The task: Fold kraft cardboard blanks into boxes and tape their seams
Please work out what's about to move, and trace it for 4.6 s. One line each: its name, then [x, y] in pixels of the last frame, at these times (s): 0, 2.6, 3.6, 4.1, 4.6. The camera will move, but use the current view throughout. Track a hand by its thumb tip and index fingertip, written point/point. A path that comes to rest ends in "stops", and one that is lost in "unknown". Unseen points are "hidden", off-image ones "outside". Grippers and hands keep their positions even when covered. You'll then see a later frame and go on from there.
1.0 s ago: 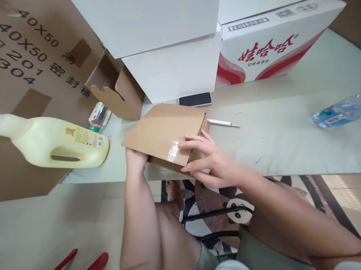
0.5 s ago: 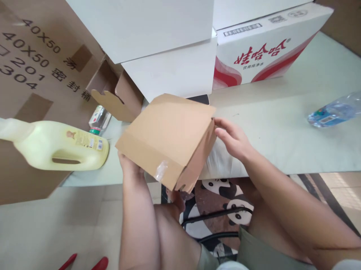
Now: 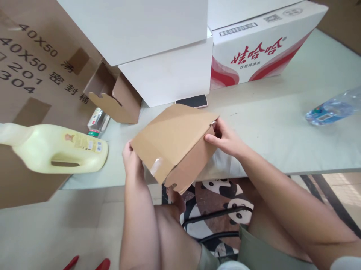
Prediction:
kraft cardboard box: [175, 146] [174, 145] [172, 129] hidden hidden
left hand: [145, 143]/[139, 141] [140, 141]/[142, 144] [120, 141]/[133, 135] [122, 144]/[133, 147] [133, 137]/[144, 143]
right hand: [204, 136]/[203, 122] [213, 120]/[207, 122] [211, 128]/[215, 131] unknown

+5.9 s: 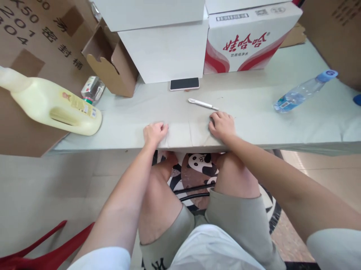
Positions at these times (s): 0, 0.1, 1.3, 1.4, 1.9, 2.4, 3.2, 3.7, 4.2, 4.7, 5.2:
kraft cardboard box: [111, 62] [111, 62] [111, 62] [111, 62] [111, 62] [111, 62] [161, 102] [179, 103] [185, 103] [186, 113] [177, 119]
left hand: [167, 124]/[162, 132] [167, 124]/[162, 132] [166, 124]/[162, 132] [166, 124]/[162, 132] [165, 125]/[161, 133] [140, 111]/[140, 111] [182, 116]/[174, 126] [144, 67]/[145, 65] [160, 82]/[161, 71] [168, 84]/[163, 80] [167, 98]/[167, 93]
right hand: [211, 122]/[210, 119] [211, 121]/[210, 119] [211, 122]/[210, 120] [211, 122]/[210, 120] [194, 114]/[190, 120] [185, 127]/[187, 135] [189, 133]/[188, 120] [196, 135]/[204, 107] [193, 123]/[198, 119] [197, 131]/[192, 110] [190, 137]/[180, 128]

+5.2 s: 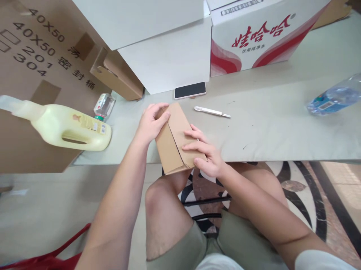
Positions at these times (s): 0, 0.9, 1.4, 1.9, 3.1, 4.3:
kraft cardboard box: [178, 140] [185, 125] [190, 122] [196, 123] [205, 136] [221, 148]
white utility knife: [212, 112] [212, 112] [212, 112] [212, 112] [220, 118] [243, 123]
left hand: [168, 113]/[169, 106] [154, 129]/[169, 128] unknown
right hand: [194, 163]/[182, 150] [213, 143]/[201, 123] [198, 136]/[186, 119] [201, 141]/[191, 131] [224, 127]/[221, 130] [224, 117]/[222, 119]

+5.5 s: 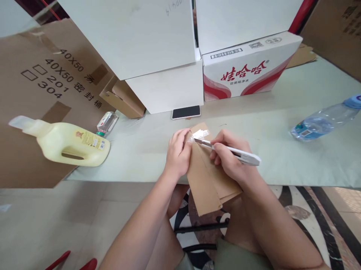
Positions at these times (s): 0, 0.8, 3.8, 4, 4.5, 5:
kraft cardboard box: [209, 171] [186, 162] [177, 212] [171, 209] [301, 150] hidden
white utility knife: [231, 152] [219, 131] [214, 141] stops
left hand: [189, 141]/[191, 130] [159, 149]/[156, 142] unknown
right hand: [214, 146]/[214, 151] [216, 147]/[212, 132] [185, 173]/[187, 170] [195, 160]/[191, 168] outside unknown

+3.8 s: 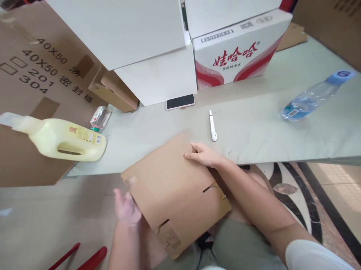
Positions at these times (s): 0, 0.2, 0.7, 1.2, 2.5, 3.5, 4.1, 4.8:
kraft cardboard box: [176, 194] [170, 192] [277, 119] hidden [265, 45] hidden hidden hidden
kraft cardboard box: [113, 90] [113, 90] [113, 90] [113, 90] [106, 106] [157, 135] [175, 130] [182, 137]
right hand: [180, 158]/[183, 156] [189, 143]/[186, 153] outside/[349, 163] unknown

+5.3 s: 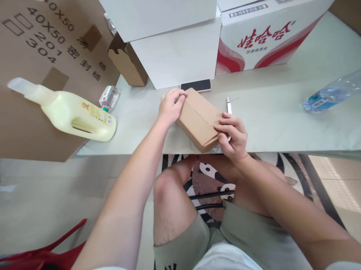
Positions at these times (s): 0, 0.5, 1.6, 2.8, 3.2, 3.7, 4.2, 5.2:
kraft cardboard box: [199, 119] [200, 121] [200, 119] [181, 133] [190, 119] [188, 113] [196, 112] [193, 114]
left hand: [183, 97]/[188, 98] [183, 96]/[188, 98] [184, 101]/[179, 92] unknown
right hand: [220, 134]/[213, 130] [220, 134]/[214, 130] [223, 131]/[214, 124] [216, 125]/[201, 123] [225, 121]/[209, 110] [216, 127]/[208, 112] [210, 131]/[205, 120] [231, 117]/[222, 112]

